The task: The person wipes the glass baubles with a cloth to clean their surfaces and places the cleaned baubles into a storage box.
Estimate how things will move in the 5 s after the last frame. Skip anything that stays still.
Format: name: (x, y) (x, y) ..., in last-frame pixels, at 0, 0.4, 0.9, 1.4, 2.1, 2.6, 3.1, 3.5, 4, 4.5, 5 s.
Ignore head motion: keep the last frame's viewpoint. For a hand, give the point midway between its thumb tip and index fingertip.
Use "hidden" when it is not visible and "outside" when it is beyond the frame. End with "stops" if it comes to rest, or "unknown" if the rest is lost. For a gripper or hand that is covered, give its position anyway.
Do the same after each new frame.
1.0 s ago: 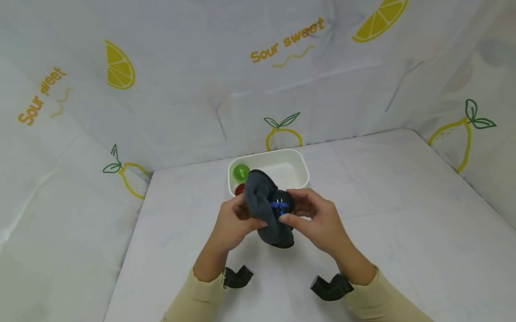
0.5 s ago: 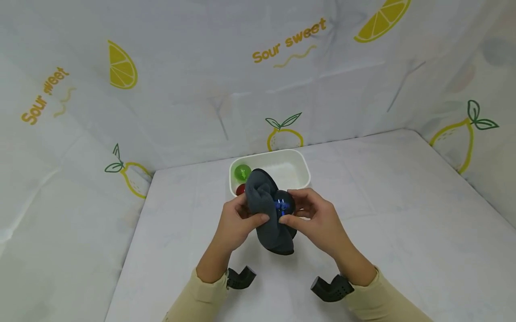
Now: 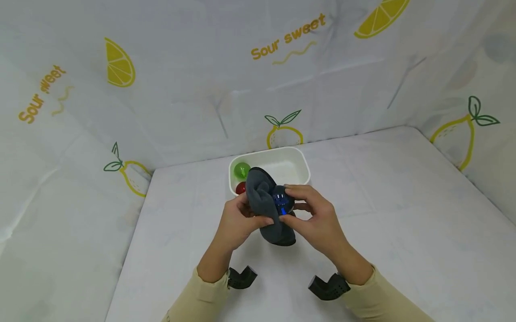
blue glass bauble: (283, 199) (282, 200) (281, 199) (284, 205) (280, 197) (277, 196) (274, 195) (272, 194) (262, 189) stops
dark grey cleaning cloth: (264, 203) (264, 203) (262, 205) (264, 205) (259, 197) (255, 197) (253, 197) (252, 195) (241, 191) stops
left hand: (277, 206) (278, 207) (272, 210) (277, 215) (271, 204) (268, 204) (266, 203) (265, 203) (255, 196) stops
right hand: (290, 206) (288, 207) (291, 205) (295, 202) (292, 202) (284, 200) (281, 198) (280, 197) (273, 192) stops

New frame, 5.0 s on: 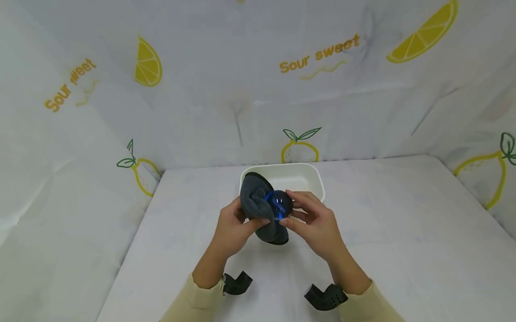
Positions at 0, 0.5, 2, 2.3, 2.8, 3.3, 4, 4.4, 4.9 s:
blue glass bauble: (280, 204) (279, 206) (282, 212) (282, 212) (283, 214) (279, 215) (285, 211) (284, 213) (290, 190)
dark grey cleaning cloth: (258, 204) (258, 206) (264, 219) (265, 221) (264, 213) (258, 209) (266, 214) (265, 210) (225, 195)
left hand: (271, 209) (270, 210) (273, 218) (274, 219) (277, 221) (269, 210) (276, 216) (273, 212) (236, 201)
right hand: (290, 209) (289, 210) (292, 214) (294, 215) (291, 216) (285, 216) (292, 212) (286, 209) (294, 189)

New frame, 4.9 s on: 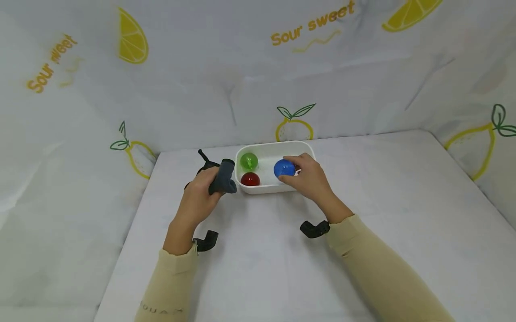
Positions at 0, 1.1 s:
dark grey cleaning cloth: (219, 175) (217, 186)
left hand: (231, 181) (228, 200)

